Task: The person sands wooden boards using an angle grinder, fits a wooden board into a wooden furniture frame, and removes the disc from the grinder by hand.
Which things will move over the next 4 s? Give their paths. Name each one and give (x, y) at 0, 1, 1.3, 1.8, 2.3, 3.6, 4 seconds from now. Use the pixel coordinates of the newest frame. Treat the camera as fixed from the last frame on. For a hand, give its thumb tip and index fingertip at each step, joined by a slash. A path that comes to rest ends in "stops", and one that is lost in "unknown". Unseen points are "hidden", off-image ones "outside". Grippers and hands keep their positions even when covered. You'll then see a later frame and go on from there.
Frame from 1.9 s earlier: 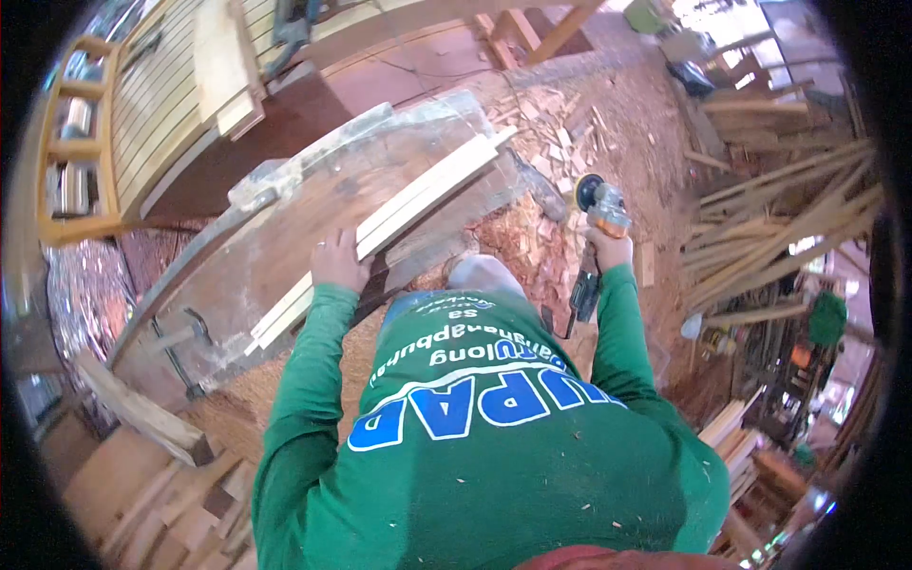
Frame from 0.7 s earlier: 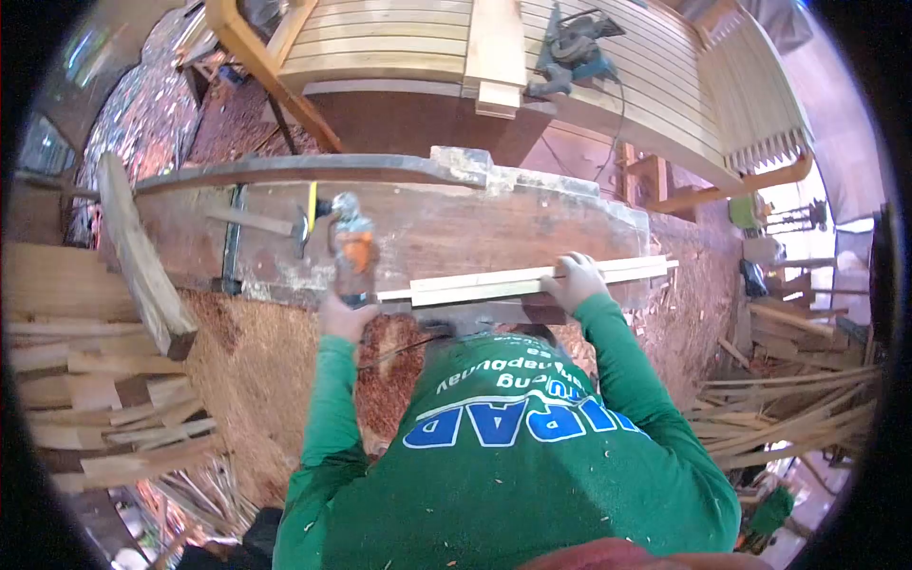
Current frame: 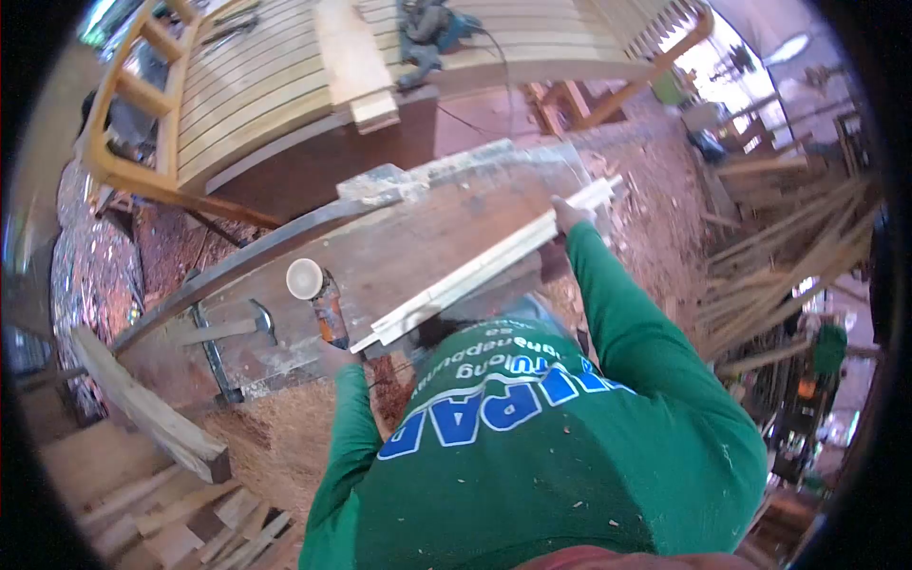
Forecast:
pale wooden board with tenon ends: (484, 266) (541, 292) (672, 263) (699, 319) (735, 247) outside outside
left hand: (353, 342)/(322, 343) (391, 318)/(390, 332) (501, 269)/(498, 275) (611, 246)/(589, 255) (675, 148)/(665, 142) (583, 167)/(561, 162) (640, 110)/(633, 111)
right hand: (554, 199)/(575, 215) (602, 276)/(601, 269) (732, 290)/(729, 276) (760, 357)/(756, 352) (773, 337)/(765, 334) (728, 12)/(720, 8) outside

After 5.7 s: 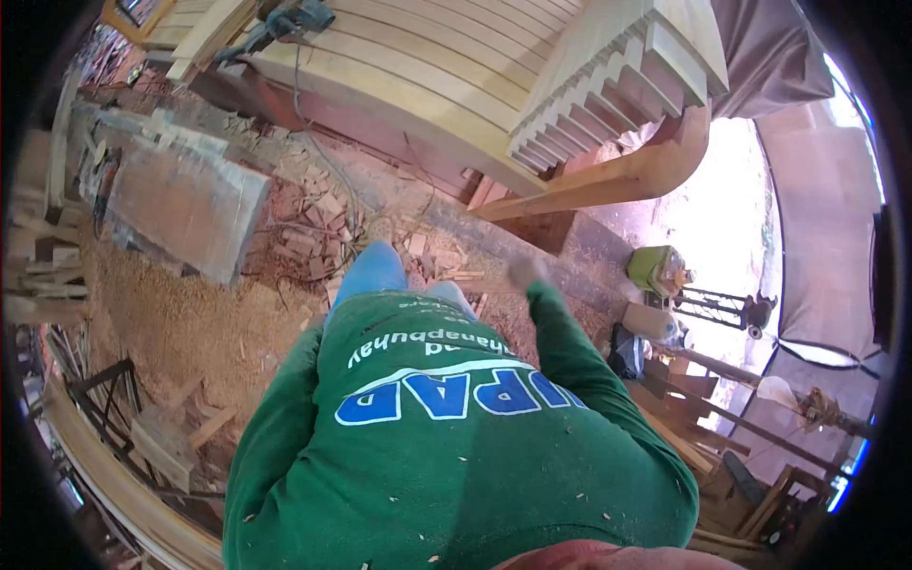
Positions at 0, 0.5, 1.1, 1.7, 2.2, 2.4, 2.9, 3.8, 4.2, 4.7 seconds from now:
orange and grey angle grinder: (104, 185) (104, 185) (104, 185) (104, 185) (104, 185) (104, 185) (108, 172) (114, 173) (107, 166) (114, 174)
left hand: (335, 320)/(329, 320) (305, 332)/(299, 325) (220, 399)/(224, 400) (218, 405)/(223, 408) (113, 334)/(117, 337) (105, 293)/(107, 293) (101, 178)/(101, 157) (110, 176)/(119, 153) (102, 166)/(111, 147) (108, 179)/(121, 159)
right hand: (515, 266)/(522, 269) (486, 313)/(491, 310) (234, 302)/(237, 299) (173, 290)/(176, 282) (97, 246)/(101, 240) (96, 224)/(101, 220) (98, 160)/(108, 134) (95, 171)/(102, 148) (95, 159)/(106, 140) (95, 162)/(98, 143)

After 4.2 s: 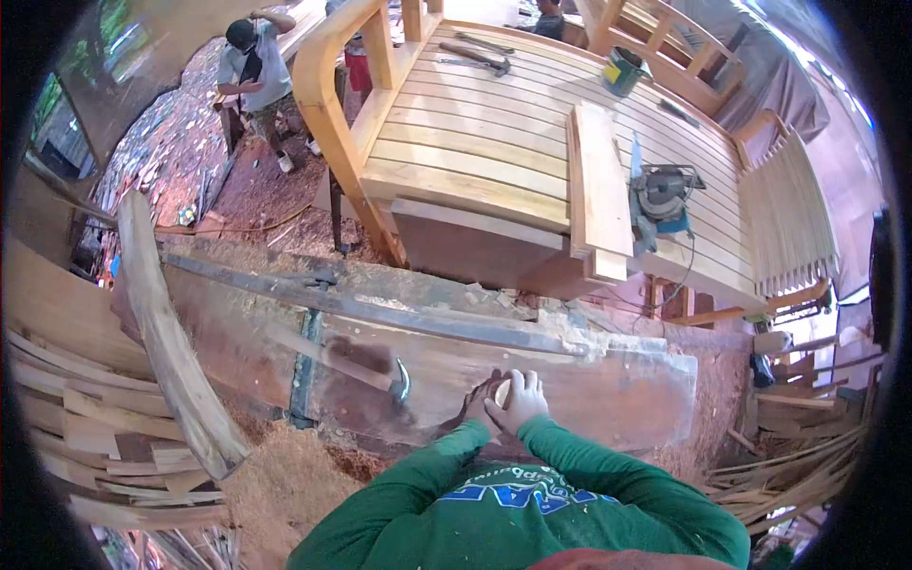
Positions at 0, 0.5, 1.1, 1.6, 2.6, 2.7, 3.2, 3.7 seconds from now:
orange and grey angle grinder: (482, 405) (487, 411) (484, 407) (499, 407) (521, 461) (521, 461) hidden hidden
round sanding disc: (506, 393) (509, 397) (515, 401) (560, 418) (642, 542) (648, 551) (688, 546) (755, 537)
left hand: (517, 411)/(506, 378) (517, 423)/(510, 388) (517, 418)/(512, 385) (517, 420)/(510, 385) (636, 540)/(636, 527) (644, 548)/(644, 540) (690, 542)/(685, 540) (757, 531)/(754, 531)
right hand: (489, 405)/(514, 371) (514, 411)/(499, 380) (507, 421)/(514, 375) (548, 432)/(566, 406) (652, 541)/(650, 532) (656, 548)/(654, 541) (684, 551)/(680, 548) (750, 544)/(748, 540)

